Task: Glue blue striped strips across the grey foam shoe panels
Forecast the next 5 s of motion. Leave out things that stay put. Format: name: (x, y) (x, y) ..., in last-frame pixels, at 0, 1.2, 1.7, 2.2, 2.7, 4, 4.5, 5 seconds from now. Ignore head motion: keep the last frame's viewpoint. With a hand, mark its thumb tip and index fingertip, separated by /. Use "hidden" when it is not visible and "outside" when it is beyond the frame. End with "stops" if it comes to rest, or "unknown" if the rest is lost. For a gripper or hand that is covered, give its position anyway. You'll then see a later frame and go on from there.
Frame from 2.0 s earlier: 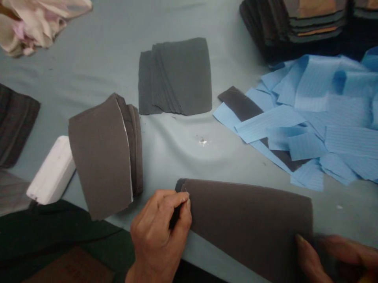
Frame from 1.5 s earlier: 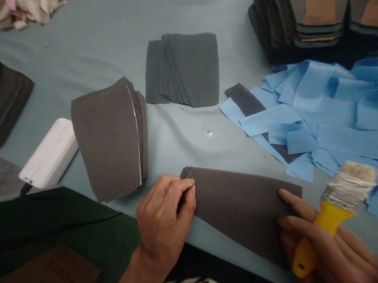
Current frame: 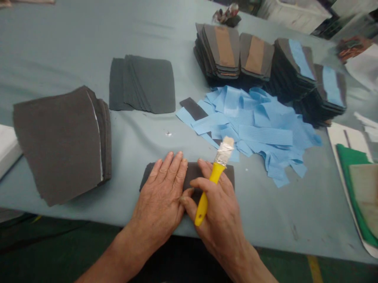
yellow-handled glue brush: (214, 179) (224, 175) (227, 176) (242, 175) (245, 197) (188, 187) stops
left hand: (190, 186)/(186, 161) (189, 187)/(186, 161) (210, 195)/(206, 167) (213, 196)/(207, 168) (213, 196)/(206, 167) (205, 194)/(207, 167) (205, 194)/(205, 165) (207, 195)/(206, 169)
right hand: (189, 192)/(192, 189) (206, 188)/(206, 178) (215, 191)/(207, 179) (212, 190)/(216, 180) (223, 202)/(225, 196) (176, 170)/(173, 189) (178, 168)/(175, 192) (179, 172)/(177, 187)

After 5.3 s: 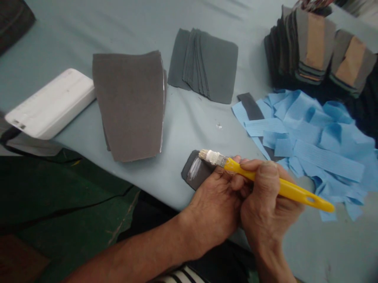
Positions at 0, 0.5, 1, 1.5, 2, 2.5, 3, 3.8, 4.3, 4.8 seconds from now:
yellow-handled glue brush: (266, 181) (261, 187) outside outside (371, 261) (374, 261) outside outside (335, 130) (311, 123)
left hand: (254, 197)/(261, 176) (250, 199)/(256, 171) (251, 197)/(251, 168) (245, 194)/(253, 167) (247, 195)/(253, 167) stops
right hand: (265, 158)/(241, 172) (257, 165)/(237, 185) outside/(377, 225) outside/(355, 240) (365, 236)/(324, 238) (366, 233)/(320, 232) outside (349, 158)/(352, 155) (300, 139)/(309, 128) (292, 136)/(288, 128)

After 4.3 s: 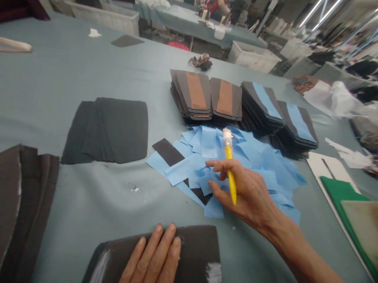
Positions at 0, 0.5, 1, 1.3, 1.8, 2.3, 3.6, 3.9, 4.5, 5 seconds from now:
yellow-handled glue brush: (230, 167) (215, 162) (234, 151) (264, 138) (366, 96) hidden hidden hidden outside outside
blue striped strip: hidden hidden (222, 162) (238, 148) (291, 114) (338, 115) hidden hidden outside outside
right hand: (213, 180)/(212, 171) (209, 178)/(202, 172) (219, 161)/(221, 157) (242, 141)/(252, 136) (322, 92)/(347, 83) outside unknown

